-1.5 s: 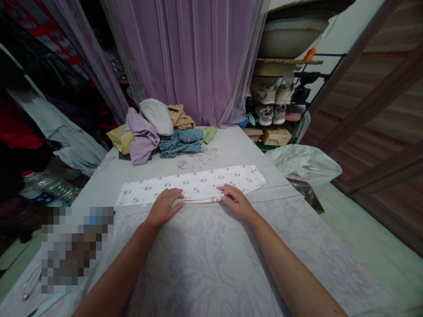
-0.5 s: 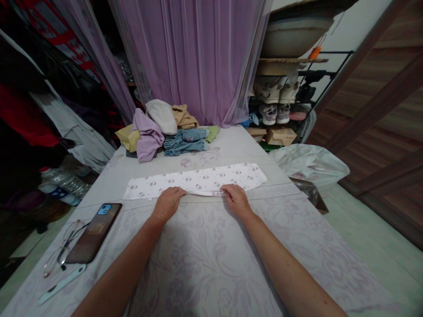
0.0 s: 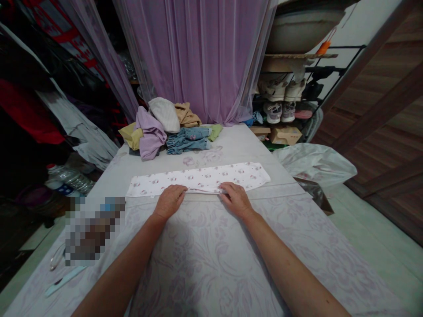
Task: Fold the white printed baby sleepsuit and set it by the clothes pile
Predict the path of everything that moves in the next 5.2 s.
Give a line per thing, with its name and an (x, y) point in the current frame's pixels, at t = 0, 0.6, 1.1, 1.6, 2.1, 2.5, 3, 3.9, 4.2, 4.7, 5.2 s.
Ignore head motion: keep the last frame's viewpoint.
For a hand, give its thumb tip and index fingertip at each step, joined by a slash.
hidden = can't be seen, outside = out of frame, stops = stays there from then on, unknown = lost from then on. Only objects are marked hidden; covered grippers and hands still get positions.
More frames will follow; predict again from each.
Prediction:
left hand: (184, 193)/(187, 191) (184, 193)/(186, 194) (183, 194)/(185, 193) (184, 195)/(187, 195) (202, 197)/(203, 194) (197, 197)/(199, 198) (196, 199)/(200, 199) (209, 198)/(210, 198) (209, 199)/(209, 199) (210, 199)/(210, 200) (215, 209)/(217, 195)
right hand: (222, 194)/(218, 189) (223, 196)/(220, 194) (224, 200)/(220, 201) (226, 202)/(219, 202) (226, 203)/(219, 202) (226, 203)/(219, 201) (226, 203)/(219, 202) (223, 200)/(221, 201) (222, 201)/(221, 203) (223, 200)/(221, 203) (226, 197)/(222, 192)

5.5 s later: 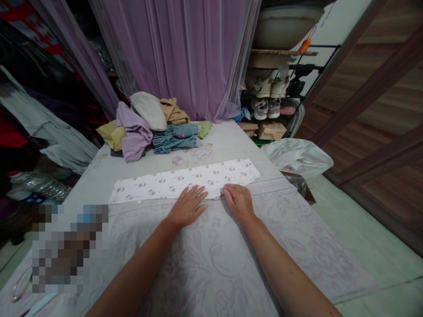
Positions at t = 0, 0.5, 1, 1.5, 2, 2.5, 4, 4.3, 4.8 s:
left hand: (205, 206)/(208, 194) (175, 183)/(173, 176) (145, 185)/(141, 175) (153, 188)/(150, 180) (139, 188)/(132, 180) (139, 188)/(133, 179) (136, 187)/(129, 180) (120, 188)/(112, 189) (120, 190)/(115, 195)
right hand: (225, 191)/(221, 189) (192, 173)/(191, 165) (202, 178)/(204, 169) (227, 172)/(227, 166) (221, 172)/(224, 165) (232, 174)/(232, 166) (192, 196)/(191, 184) (183, 200)/(183, 186) (183, 214)/(181, 199)

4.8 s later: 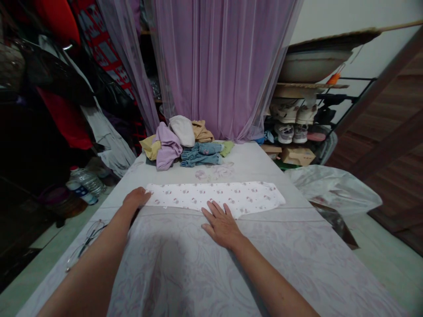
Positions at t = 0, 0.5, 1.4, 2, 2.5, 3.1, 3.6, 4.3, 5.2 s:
white printed baby sleepsuit: (215, 195) (220, 196) (231, 196) (232, 196) (233, 196) (232, 196) (234, 196) (235, 198) (238, 198)
left hand: (150, 193)/(146, 196) (167, 184)/(162, 186) (221, 193)/(218, 192) (221, 190)/(222, 190) (196, 199)/(195, 189) (194, 207)/(194, 196) (196, 211)/(196, 199) (195, 211)/(196, 202) (201, 195)/(199, 185)
right hand: (203, 226)/(202, 210) (229, 212)/(224, 206) (244, 205)/(240, 198) (241, 206)/(238, 198) (228, 195)/(232, 189) (201, 186)/(198, 185) (188, 185)/(192, 188) (197, 194)/(193, 188) (224, 188)/(226, 184)

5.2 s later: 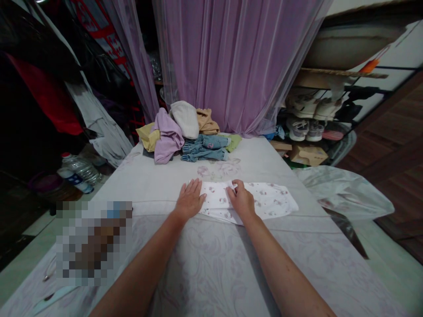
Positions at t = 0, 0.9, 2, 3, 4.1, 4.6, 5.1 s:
left hand: (204, 194)/(201, 183) (198, 193)/(197, 182) (197, 193)/(192, 182) (188, 197)/(185, 196) (187, 219)/(190, 206) (187, 220)/(192, 208) (186, 219)/(186, 203)
right hand: (229, 188)/(232, 183) (222, 198)/(223, 186) (257, 201)/(249, 193) (247, 206)/(238, 200) (196, 208)/(189, 199) (190, 198)/(187, 186) (197, 203)/(195, 195)

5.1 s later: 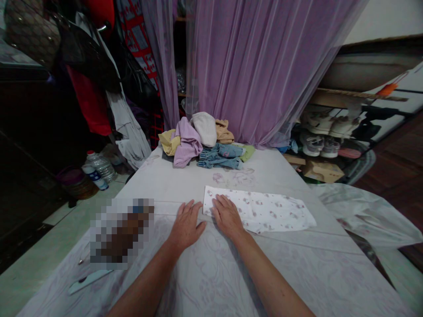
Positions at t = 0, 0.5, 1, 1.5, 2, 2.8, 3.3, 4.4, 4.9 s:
white printed baby sleepsuit: (256, 210) (256, 209) (273, 211) (278, 210) (281, 207) (274, 210) stops
left hand: (202, 222)/(203, 206) (207, 202)/(204, 205) (229, 184)/(229, 187) (260, 215)/(256, 203) (280, 231)/(271, 214) (280, 222)/(267, 199) (272, 210)/(258, 192) (266, 223)/(260, 202) (229, 196)/(226, 187)
right hand: (213, 208)/(211, 200) (210, 218)/(210, 204) (239, 195)/(235, 189) (302, 209)/(298, 203) (311, 214)/(308, 205) (283, 202)/(280, 193) (284, 202)/(281, 193) (293, 201)/(297, 191) (291, 205)/(295, 209)

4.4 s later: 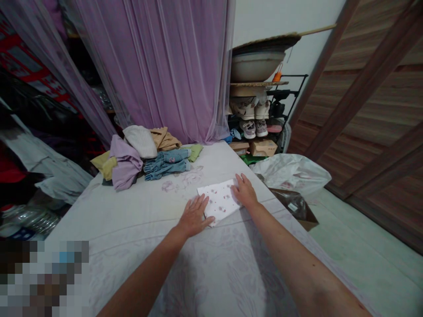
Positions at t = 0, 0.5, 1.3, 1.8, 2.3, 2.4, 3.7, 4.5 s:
white printed baby sleepsuit: (219, 200) (223, 200) (224, 176) (226, 164) (225, 162) (224, 162) (237, 139) (220, 160)
left hand: (212, 216)/(207, 198) (179, 203)/(178, 194) stops
right hand: (234, 186)/(237, 176) (235, 190)/(240, 192) (231, 163)/(231, 164) (233, 172)/(229, 169) (234, 170)/(230, 167) (235, 165)/(230, 162) (237, 135)/(238, 132) (231, 169)/(226, 167)

